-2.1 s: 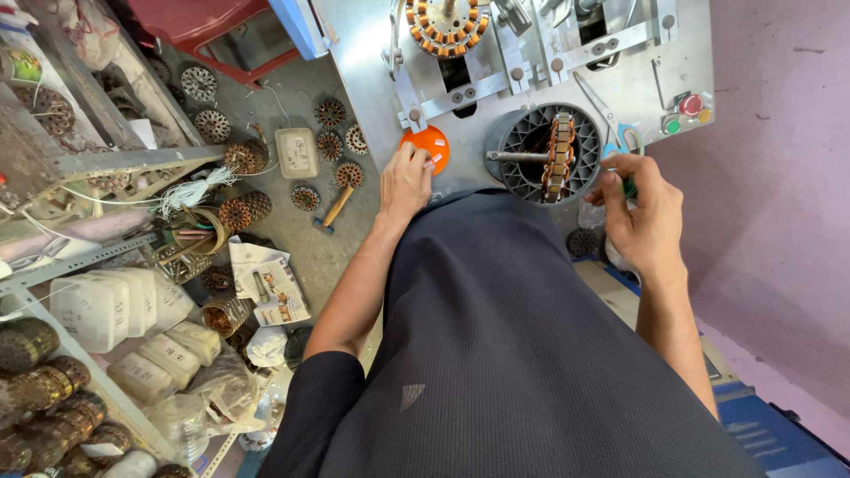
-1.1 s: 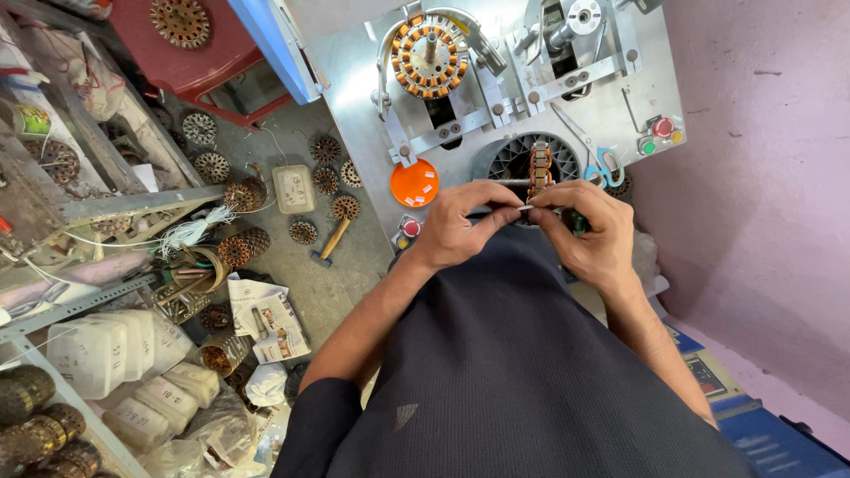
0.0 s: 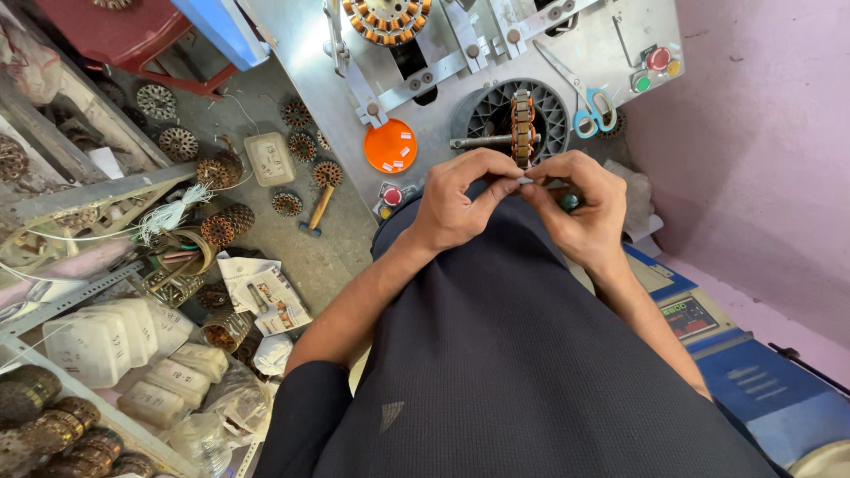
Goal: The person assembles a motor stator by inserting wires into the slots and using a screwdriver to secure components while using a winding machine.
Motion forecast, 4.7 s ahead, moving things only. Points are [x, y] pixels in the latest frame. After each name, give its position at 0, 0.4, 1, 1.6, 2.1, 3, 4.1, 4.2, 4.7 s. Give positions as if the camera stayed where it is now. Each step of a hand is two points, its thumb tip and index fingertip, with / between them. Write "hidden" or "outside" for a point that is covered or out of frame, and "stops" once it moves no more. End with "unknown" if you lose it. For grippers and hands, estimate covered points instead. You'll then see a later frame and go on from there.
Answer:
copper-wound stator with steel shaft: [522, 129] [521, 138] [519, 148] [516, 153] [510, 154] [512, 153] [519, 133] stops
green-handled screwdriver: [568, 199] [576, 188] [560, 189] [576, 135] [576, 133] [562, 152] [613, 155] [610, 155] [626, 166]
round stator with orange coils: [386, 8] [386, 8] [386, 8] [386, 8] [386, 8] [386, 8] [386, 8] [386, 8] outside
small white insulation piece: [525, 179] [539, 155] [530, 155] hidden hidden hidden hidden hidden hidden
left hand: [514, 180]/[514, 171] [510, 161]/[520, 121] [515, 165]/[535, 132] [515, 155]/[533, 131] [509, 180]/[529, 135] [505, 154]/[522, 118] [484, 105]/[450, 56] [424, 64]/[369, 58] outside/[335, 30]
right hand: [528, 184]/[536, 173] [541, 160]/[551, 154] [531, 160]/[539, 160] [537, 162]/[541, 151] [533, 159]/[540, 147] [533, 155]/[540, 135] [626, 144]/[636, 130] [623, 147]/[632, 133] [638, 156]/[655, 142]

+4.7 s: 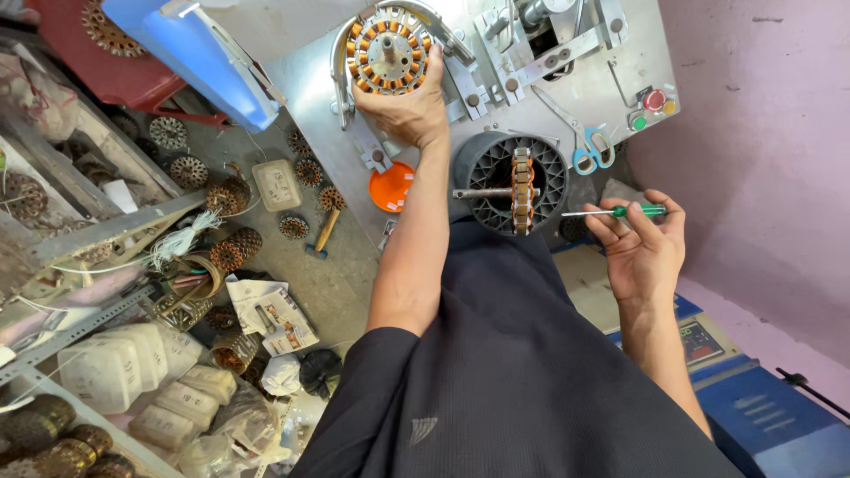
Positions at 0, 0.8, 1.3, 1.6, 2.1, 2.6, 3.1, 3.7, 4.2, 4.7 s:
green-handled screwdriver: [626, 211] [618, 209] [624, 206] [627, 202] [627, 194] [606, 214] [566, 229] [597, 169] [574, 161] [581, 160]
round stator with orange coils: [389, 54] [399, 47] [398, 52] [390, 74] stops
left hand: [438, 48]/[350, 71] [445, 49]/[351, 54] [447, 53]/[352, 56] [435, 91]/[368, 76] [536, 245]/[533, 134] [535, 226]/[538, 140] [521, 189]/[537, 161] [522, 178]/[542, 156] stops
right hand: [637, 202]/[653, 189] [620, 202]/[642, 185] [616, 202]/[649, 184] [611, 203]/[654, 179] [597, 190]/[669, 174] [573, 204]/[640, 212] [546, 202]/[585, 242] [566, 168]/[628, 156] [557, 168]/[594, 135] [566, 166]/[600, 151]

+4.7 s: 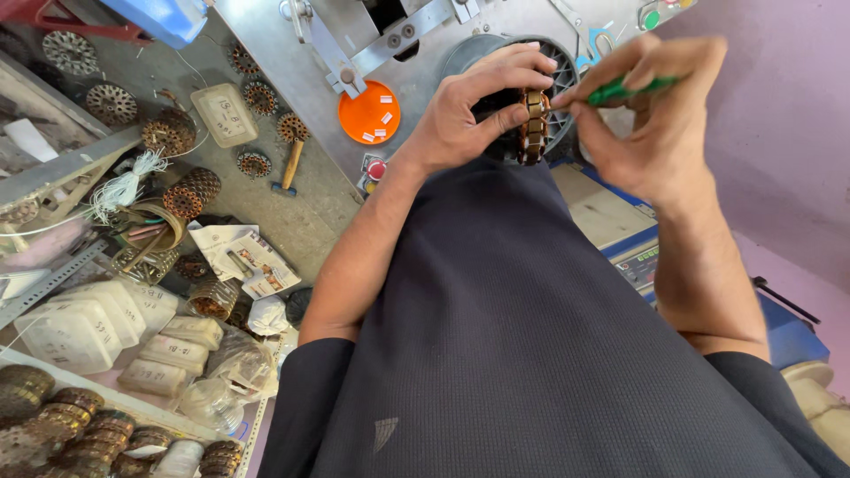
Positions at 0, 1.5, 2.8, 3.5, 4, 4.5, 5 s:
copper-wound stator with steel shaft: [534, 119] [524, 132] [524, 132] [524, 132] [536, 149] [535, 147] [527, 149]
green-handled screwdriver: [611, 92] [607, 143] [578, 189] [583, 211] [598, 198] [588, 184] [588, 176]
small white insulation piece: hidden hidden [527, 175] [538, 175] [555, 154] [549, 151] [547, 150]
left hand: [531, 113]/[545, 83] [364, 128]/[353, 127] [522, 185]/[520, 167] [526, 180]/[528, 174] [520, 148]/[556, 112] [534, 145]/[549, 115] [529, 147]/[542, 115]
right hand: [587, 98]/[642, 82] [583, 129]/[575, 116] [539, 170]/[550, 157] [542, 178]/[552, 172] [560, 156]/[573, 154] [563, 155]/[564, 154] [556, 158]/[560, 157]

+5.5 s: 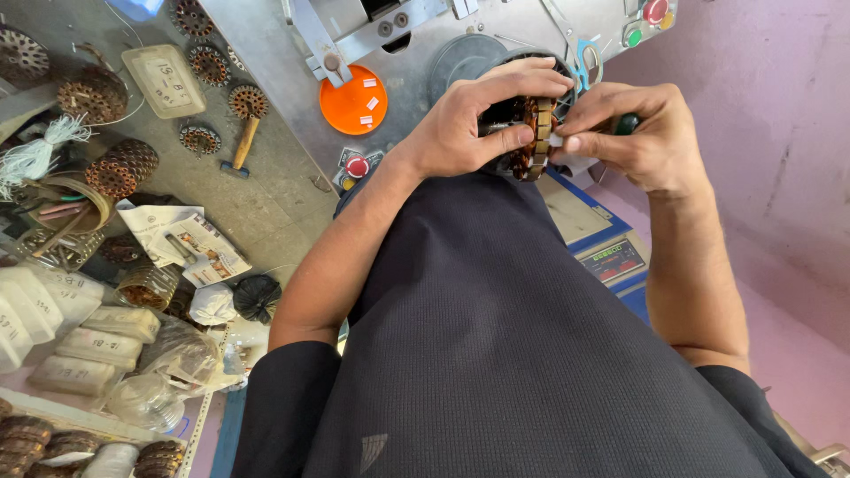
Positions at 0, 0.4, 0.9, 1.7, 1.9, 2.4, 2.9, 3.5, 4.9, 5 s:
copper-wound stator with steel shaft: [538, 133] [534, 140] [537, 143] [542, 132] [541, 130] [541, 144] [545, 153] [562, 154] [591, 158] [589, 164]
green-handled screwdriver: [624, 123] [608, 119] [605, 119] [652, 146] [635, 194] [598, 206] [630, 218] [629, 195] [653, 128] [630, 167]
left hand: [535, 140]/[560, 91] [529, 165]/[560, 95] [529, 157]/[557, 86] [533, 181]/[553, 71] [530, 174]/[533, 61] [519, 170]/[549, 80] [527, 150]/[555, 85] [536, 148]/[564, 112] [553, 147]/[568, 96] [555, 147]/[567, 99]
right hand: [569, 147]/[574, 130] [553, 139]/[562, 126] [546, 135]/[563, 120] [621, 140]/[725, 120] [586, 167]/[698, 201] [562, 175]/[629, 213] [598, 181]/[681, 227] [594, 166]/[664, 209] [601, 139]/[690, 112] [598, 155]/[669, 175]

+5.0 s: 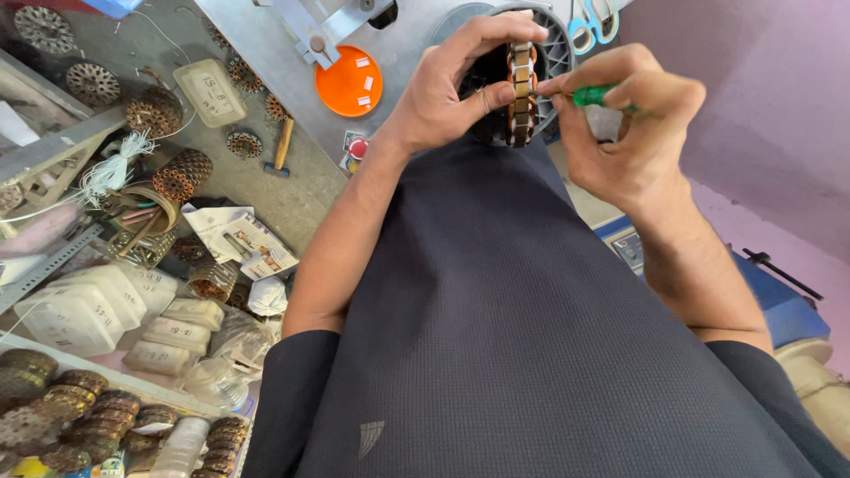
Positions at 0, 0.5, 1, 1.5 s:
copper-wound stator with steel shaft: [522, 90] [482, 107] stops
green-handled screwdriver: [592, 96] [613, 68] [572, 67] hidden
left hand: [521, 91]/[525, 34] [358, 87]/[347, 78] [355, 85]/[354, 73] [435, 125]/[435, 118]
right hand: [564, 92]/[627, 95] [584, 49]/[581, 51] [538, 62]/[554, 47] [466, 140]/[462, 131]

